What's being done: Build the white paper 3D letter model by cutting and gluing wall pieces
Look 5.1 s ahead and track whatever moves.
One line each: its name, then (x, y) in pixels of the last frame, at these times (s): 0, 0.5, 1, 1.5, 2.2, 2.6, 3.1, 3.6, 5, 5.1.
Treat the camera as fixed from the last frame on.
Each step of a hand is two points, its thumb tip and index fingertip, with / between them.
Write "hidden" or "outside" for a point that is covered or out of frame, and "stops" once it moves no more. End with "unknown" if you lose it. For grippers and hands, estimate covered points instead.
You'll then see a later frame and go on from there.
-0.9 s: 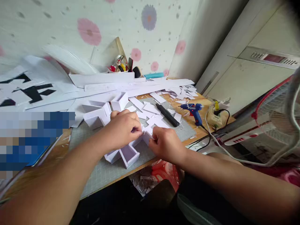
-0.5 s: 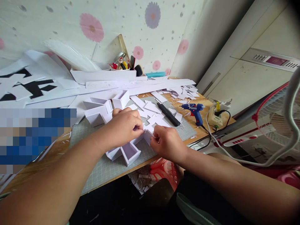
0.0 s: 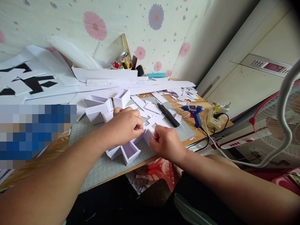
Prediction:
right hand: (154, 138)/(158, 140) (154, 138)/(157, 141) (150, 139)/(152, 139) (150, 137)/(153, 142) (150, 137)/(153, 142) (150, 137)/(153, 141) (150, 138)/(155, 142) (149, 138)/(154, 145) (149, 137)/(151, 141) (149, 137)/(150, 141)

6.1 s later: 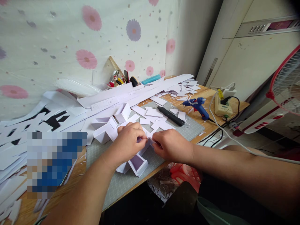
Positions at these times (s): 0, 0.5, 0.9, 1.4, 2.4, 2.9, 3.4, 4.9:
left hand: (144, 139)/(146, 145) (144, 140)/(146, 145) (121, 145)/(129, 142) (33, 207)/(49, 187) (34, 178)/(52, 158) (139, 142)/(143, 139) (145, 138)/(145, 142) (145, 138)/(144, 145)
right hand: (154, 144)/(157, 147) (155, 145)/(159, 149) (153, 144)/(157, 143) (160, 140)/(160, 139) (162, 139)/(161, 139) (157, 140)/(160, 145) (153, 144)/(157, 150) (154, 143)/(161, 150)

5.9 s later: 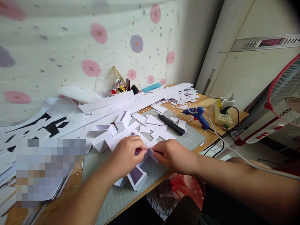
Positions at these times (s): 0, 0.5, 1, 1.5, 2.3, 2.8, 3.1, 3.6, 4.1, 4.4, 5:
black utility knife: (172, 124) (172, 124) (172, 124) (172, 124) (172, 124) (172, 124) (172, 124) (172, 124) (172, 124) (172, 124) (165, 121)
white rectangular wall piece: (154, 121) (154, 121) (154, 121) (152, 119) (156, 128) (157, 159) (156, 160) (155, 160) (159, 142) (146, 133) (132, 137)
white 3D letter model: (124, 147) (127, 146) (127, 146) (125, 147) (131, 146) (134, 147) (133, 147) (132, 147) (123, 148) stops
left hand: (144, 149)/(143, 156) (139, 141)/(138, 141) (142, 147)/(139, 151) (137, 151)/(136, 156) (140, 145)/(144, 144) (152, 160)/(155, 162) (152, 160)/(155, 163) (146, 156)/(154, 162) (148, 152)/(149, 127) (142, 138)/(140, 136) (140, 141)/(134, 121)
right hand: (153, 155)/(157, 160) (168, 129)/(165, 132) (170, 126)/(167, 125) (156, 123)/(156, 121) (159, 137)/(155, 139) (161, 157)/(155, 159) (160, 158)/(153, 159) (161, 157)/(151, 157) (162, 139)/(159, 136) (153, 132)/(159, 132) (164, 124)/(164, 120)

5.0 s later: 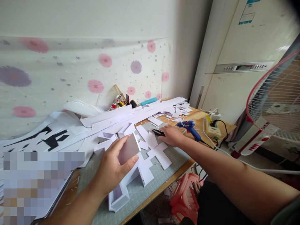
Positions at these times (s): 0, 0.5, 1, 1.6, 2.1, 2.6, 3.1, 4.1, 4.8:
black utility knife: (160, 133) (159, 148) (155, 151) (157, 156) (155, 164) (154, 166) (155, 166) (159, 148) (166, 168)
white rectangular wall piece: (129, 149) (129, 154) (133, 160) (130, 154) (134, 161) (136, 164) (136, 167) (138, 164) (138, 175)
left hand: (136, 153)/(131, 134) (140, 161)/(134, 143) (144, 166)/(138, 147) (140, 159)/(134, 143) (145, 169)/(139, 149) (147, 176)/(141, 154) (148, 179)/(142, 157) (145, 169)/(140, 153) (150, 189)/(147, 159)
right hand: (159, 137)/(160, 133) (157, 157)/(152, 150) (147, 160)/(150, 154) (149, 168)/(154, 160) (151, 165)/(152, 163) (150, 165)/(152, 164) (149, 163)/(152, 164) (152, 153)/(156, 153) (153, 166)/(154, 174)

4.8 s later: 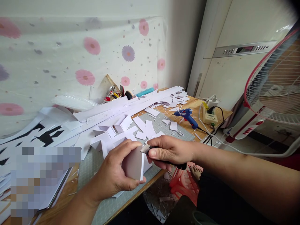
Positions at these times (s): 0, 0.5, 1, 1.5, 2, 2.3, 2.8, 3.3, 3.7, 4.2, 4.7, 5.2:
black utility knife: (162, 156) (160, 157) (157, 159) (155, 162) (152, 167) (150, 172) (158, 159) (150, 152) (149, 152) (149, 151) (149, 144) (159, 125)
white rectangular wall piece: (135, 164) (135, 166) (135, 166) (135, 167) (136, 169) (135, 166) (129, 154) (132, 157) (131, 156) (132, 157) (134, 160) (135, 151)
left hand: (147, 176)/(143, 149) (147, 181)/(143, 152) (149, 184)/(144, 155) (149, 184)/(143, 156) (148, 189)/(146, 158) (144, 184)/(145, 157) (141, 164)/(135, 144) (144, 164)/(136, 146) (143, 164)/(136, 145) (144, 166)/(137, 145) (145, 169)/(138, 149) (145, 160)/(136, 133)
right hand: (148, 154)/(151, 162) (146, 159)/(152, 164) (146, 169)/(154, 170) (145, 173)/(154, 173) (142, 183)/(150, 181) (142, 192)/(150, 185) (150, 177)/(145, 169) (149, 153)/(144, 149) (149, 151)/(144, 148) (148, 151)/(144, 148) (149, 145)/(145, 141) (159, 130)/(160, 128)

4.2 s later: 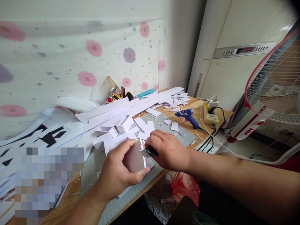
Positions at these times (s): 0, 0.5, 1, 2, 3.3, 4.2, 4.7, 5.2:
black utility knife: (151, 151) (151, 144) (161, 125) (153, 146) (154, 152) (157, 124) (162, 130) (162, 130)
white rectangular wall piece: (135, 157) (137, 159) (137, 151) (138, 156) (137, 156) (144, 162) (139, 154) (177, 144)
left hand: (147, 165)/(140, 145) (148, 169)/(141, 149) (148, 160)/(138, 133) (148, 162)/(141, 142) (149, 165)/(143, 145) (154, 173)/(150, 150) (146, 167)/(142, 138) (137, 148)/(137, 129)
right hand: (150, 151)/(146, 148) (151, 145)/(147, 141) (161, 130)/(161, 128) (153, 149)/(149, 147) (155, 154)/(149, 150) (157, 127)/(157, 126) (152, 130)/(154, 132) (174, 142)/(170, 139)

